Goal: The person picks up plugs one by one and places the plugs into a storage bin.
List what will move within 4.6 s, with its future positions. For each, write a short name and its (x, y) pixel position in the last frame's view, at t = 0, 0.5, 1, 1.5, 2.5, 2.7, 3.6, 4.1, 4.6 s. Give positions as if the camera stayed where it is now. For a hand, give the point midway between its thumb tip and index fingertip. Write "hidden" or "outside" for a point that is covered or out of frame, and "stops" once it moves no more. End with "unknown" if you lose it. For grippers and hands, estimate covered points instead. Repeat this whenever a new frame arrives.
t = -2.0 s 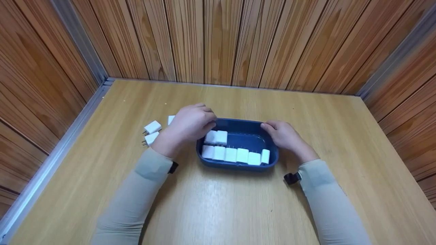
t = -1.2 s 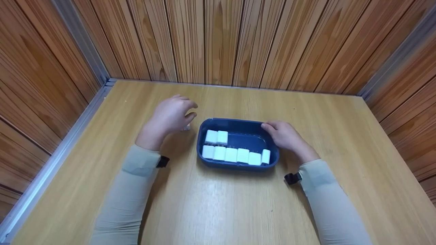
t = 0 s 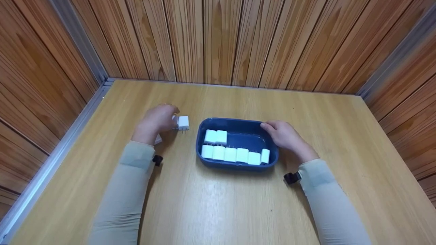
white USB wall plug: (174, 120) (176, 121) (177, 121) (177, 119) (184, 107) (189, 106) (211, 114) (219, 122) (226, 126)
left hand: (182, 119) (183, 123) (183, 123) (182, 122) (191, 108) (196, 107) (217, 114) (225, 121) (232, 126)

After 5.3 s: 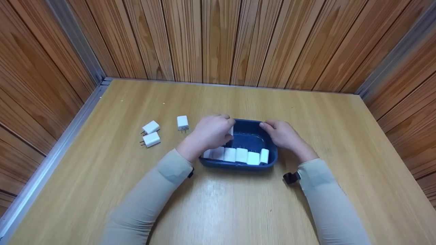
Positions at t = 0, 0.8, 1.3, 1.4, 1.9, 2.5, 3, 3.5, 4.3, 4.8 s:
white USB wall plug: (231, 131) (234, 135) (235, 137) (235, 138) (234, 139) stops
left hand: (236, 133) (239, 137) (240, 139) (240, 139) (239, 141) (238, 141) (238, 142) (236, 141) (227, 120) (211, 105)

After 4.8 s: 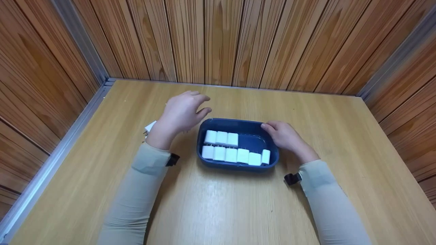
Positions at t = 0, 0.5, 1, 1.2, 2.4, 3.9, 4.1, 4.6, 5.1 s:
white USB wall plug: (185, 123) (185, 123) (185, 123) hidden hidden (200, 111) (202, 111) (212, 115) (218, 118)
left hand: (213, 106) (202, 106) (199, 113) (197, 116) (194, 125) (207, 112) (210, 112) (220, 114) (226, 118)

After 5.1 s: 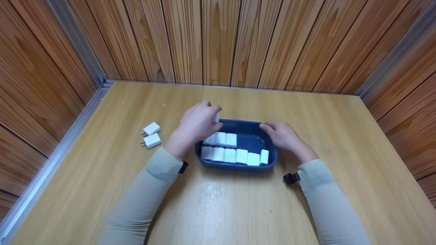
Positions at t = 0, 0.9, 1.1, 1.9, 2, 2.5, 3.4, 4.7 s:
white USB wall plug: (216, 118) (234, 128) (237, 130) (245, 135) (245, 136) (247, 137) hidden (243, 140)
left hand: (224, 118) (240, 130) (243, 132) (252, 137) (252, 137) (254, 139) (254, 140) (246, 138)

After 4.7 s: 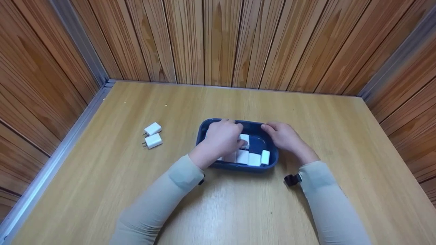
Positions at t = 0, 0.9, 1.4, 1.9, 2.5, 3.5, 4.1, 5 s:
white USB wall plug: (153, 129) (153, 129) hidden hidden (158, 127) (158, 125) (167, 120) (184, 114)
left hand: (246, 139) (209, 124) (188, 122) (170, 120) (165, 126) (163, 125) (172, 120) (192, 114)

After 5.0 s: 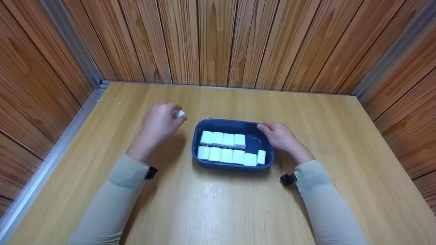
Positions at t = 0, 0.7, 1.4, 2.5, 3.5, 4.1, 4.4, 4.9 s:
white USB wall plug: (179, 114) (200, 118) (220, 122) (246, 131) (255, 133) (258, 136) hidden hidden
left hand: (187, 114) (209, 118) (228, 123) (253, 132) (261, 134) stops

